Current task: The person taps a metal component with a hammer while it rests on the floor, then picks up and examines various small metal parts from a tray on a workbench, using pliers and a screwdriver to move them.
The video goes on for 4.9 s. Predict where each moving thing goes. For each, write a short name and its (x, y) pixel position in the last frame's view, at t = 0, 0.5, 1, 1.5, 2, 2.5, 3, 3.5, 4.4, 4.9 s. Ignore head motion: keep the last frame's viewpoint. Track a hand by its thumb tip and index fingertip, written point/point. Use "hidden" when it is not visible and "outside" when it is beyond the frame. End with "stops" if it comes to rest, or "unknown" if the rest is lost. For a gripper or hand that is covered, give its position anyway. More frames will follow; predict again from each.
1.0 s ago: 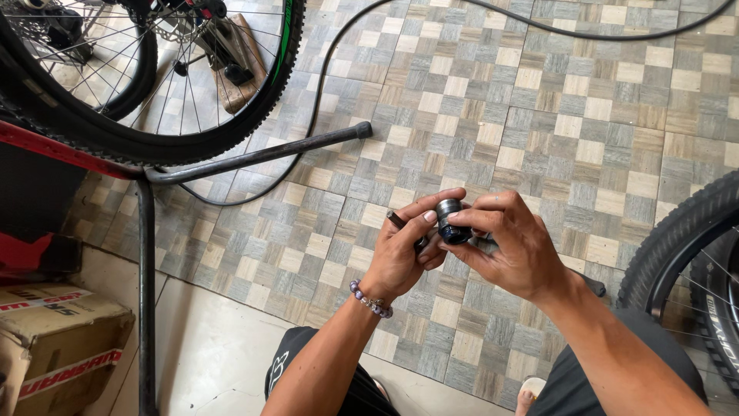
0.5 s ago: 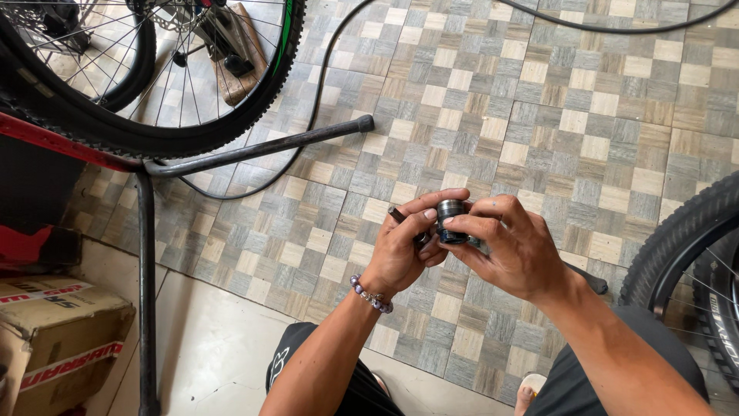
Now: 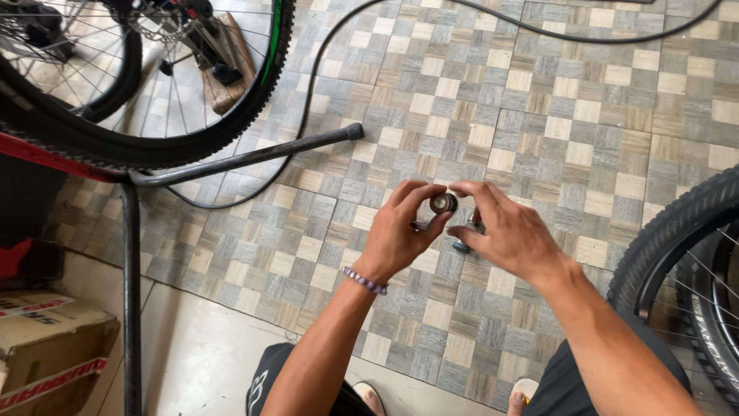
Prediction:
black cylindrical freehub body with bearing: (443, 203) (427, 230) (413, 218) (413, 218) (414, 220) (414, 207) (420, 196) (408, 195) (402, 199) (398, 200)
short metal punch rod: (419, 225) (426, 248) (404, 248) (453, 245) (462, 220) (462, 222) (458, 223) hidden hidden hidden
left hand: (447, 217)/(442, 189) (431, 248)/(428, 228) (415, 243)/(405, 223) (451, 255)/(449, 239) (413, 222)/(419, 222) (402, 213)/(418, 208) (424, 213)/(430, 203) (445, 216)/(435, 216) (444, 217)/(429, 225) (436, 211)/(428, 222)
right hand: (454, 233)/(457, 185) (502, 247)/(506, 221) (473, 259)/(472, 241) (453, 252)/(454, 251) (473, 220)/(470, 216) (464, 226)/(456, 227) (446, 226)/(442, 222) (457, 235)/(443, 223) (448, 245)/(436, 246) (448, 247)/(443, 258)

